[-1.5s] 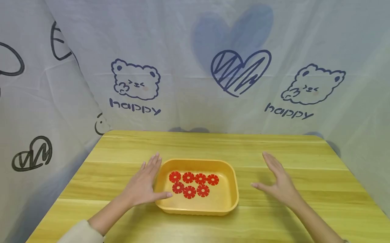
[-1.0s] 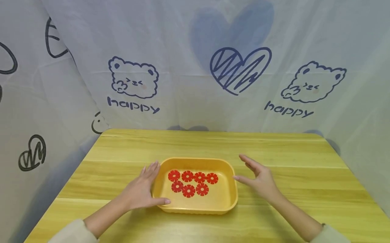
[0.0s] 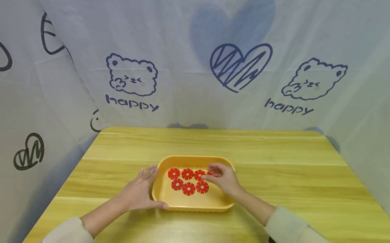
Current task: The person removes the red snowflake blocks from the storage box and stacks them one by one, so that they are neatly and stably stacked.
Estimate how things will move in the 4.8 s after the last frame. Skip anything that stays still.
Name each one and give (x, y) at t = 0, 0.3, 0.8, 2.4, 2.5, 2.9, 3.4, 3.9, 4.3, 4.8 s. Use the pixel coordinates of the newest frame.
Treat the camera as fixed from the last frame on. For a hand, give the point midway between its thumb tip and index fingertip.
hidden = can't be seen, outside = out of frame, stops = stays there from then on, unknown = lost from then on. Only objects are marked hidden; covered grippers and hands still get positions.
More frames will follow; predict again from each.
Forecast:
red snowflake block: (202, 187) (202, 187) (202, 187) (202, 186) (202, 185) (201, 178) (205, 172) (212, 169) (223, 169) (239, 170)
right hand: (203, 169) (201, 174) (202, 182) (202, 182) (202, 182) (202, 176) (205, 171) (213, 169) (223, 169) (238, 170)

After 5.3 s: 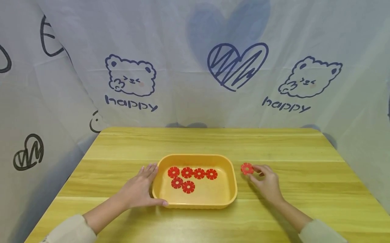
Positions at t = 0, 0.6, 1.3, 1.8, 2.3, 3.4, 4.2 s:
right hand: (245, 169) (241, 169) (241, 168) (244, 167) (241, 158) (215, 155) (207, 164)

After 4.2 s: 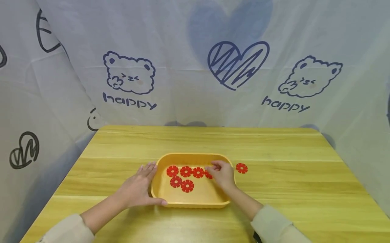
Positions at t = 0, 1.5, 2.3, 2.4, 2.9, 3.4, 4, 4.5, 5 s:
red snowflake block: (210, 173) (209, 176) (207, 174) (206, 173) (200, 168) (205, 166) (220, 160) (230, 158) (239, 159)
right hand: (206, 164) (209, 174) (206, 172) (205, 171) (200, 166) (205, 165) (221, 160) (229, 159) (238, 159)

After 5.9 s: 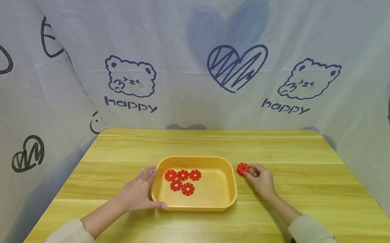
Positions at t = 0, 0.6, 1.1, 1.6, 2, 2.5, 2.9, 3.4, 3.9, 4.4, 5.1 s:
right hand: (242, 168) (242, 169) (241, 169) (242, 169) (243, 168) (247, 158) (242, 154) (229, 154) (213, 154) (202, 161) (196, 169)

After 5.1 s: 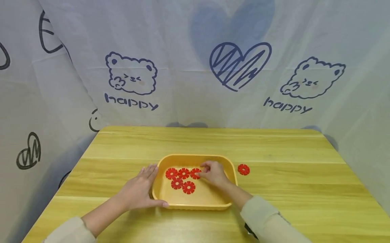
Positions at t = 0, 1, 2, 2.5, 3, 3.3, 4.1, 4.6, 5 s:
red snowflake block: (196, 173) (196, 175) (199, 174) (202, 169) (209, 165) (214, 162) (235, 160) (243, 164) (244, 166)
right hand: (197, 168) (197, 172) (199, 171) (203, 167) (209, 164) (214, 162) (235, 159) (241, 163) (242, 165)

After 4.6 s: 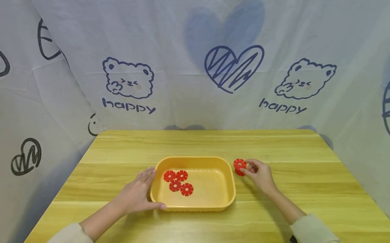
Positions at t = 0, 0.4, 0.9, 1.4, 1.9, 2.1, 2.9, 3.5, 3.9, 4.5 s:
right hand: (239, 164) (240, 166) (240, 168) (240, 168) (240, 169) (240, 169) (245, 158) (240, 150) (230, 150) (212, 158)

